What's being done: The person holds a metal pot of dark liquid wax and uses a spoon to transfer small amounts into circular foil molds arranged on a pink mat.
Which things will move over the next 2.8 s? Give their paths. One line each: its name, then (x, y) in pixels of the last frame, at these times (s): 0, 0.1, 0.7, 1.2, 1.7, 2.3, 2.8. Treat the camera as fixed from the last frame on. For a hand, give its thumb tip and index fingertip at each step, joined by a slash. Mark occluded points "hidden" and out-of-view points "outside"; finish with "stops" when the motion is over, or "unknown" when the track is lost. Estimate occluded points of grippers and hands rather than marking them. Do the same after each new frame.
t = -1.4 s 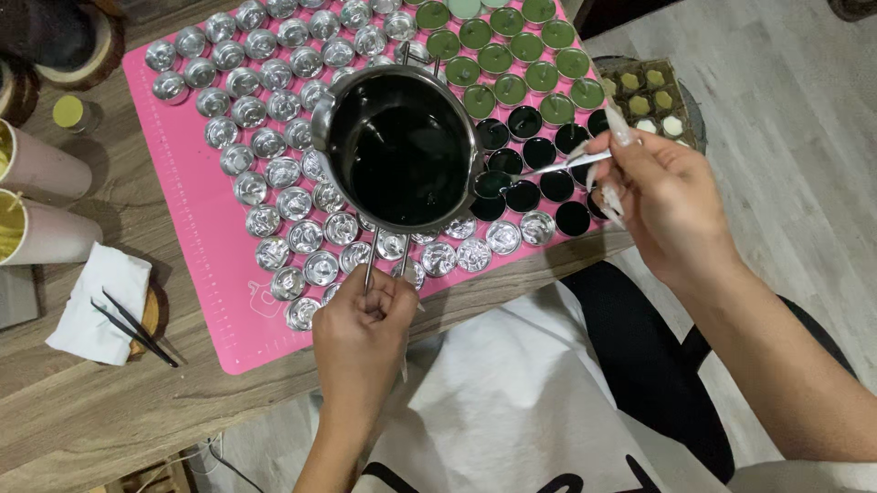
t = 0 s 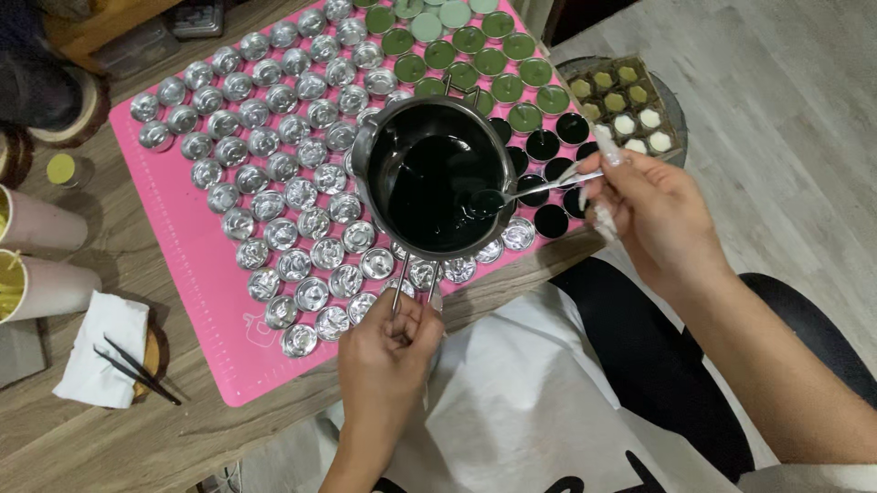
small metal spoon: (540, 188) (558, 188) (580, 220) (540, 176) (547, 187) (585, 216) (540, 172)
right hand: (613, 157)/(587, 173) (632, 160)/(605, 176) (629, 215)/(607, 219) (588, 162)/(561, 171) (616, 157)/(590, 173) (633, 212)/(608, 218) (575, 153)/(547, 169)

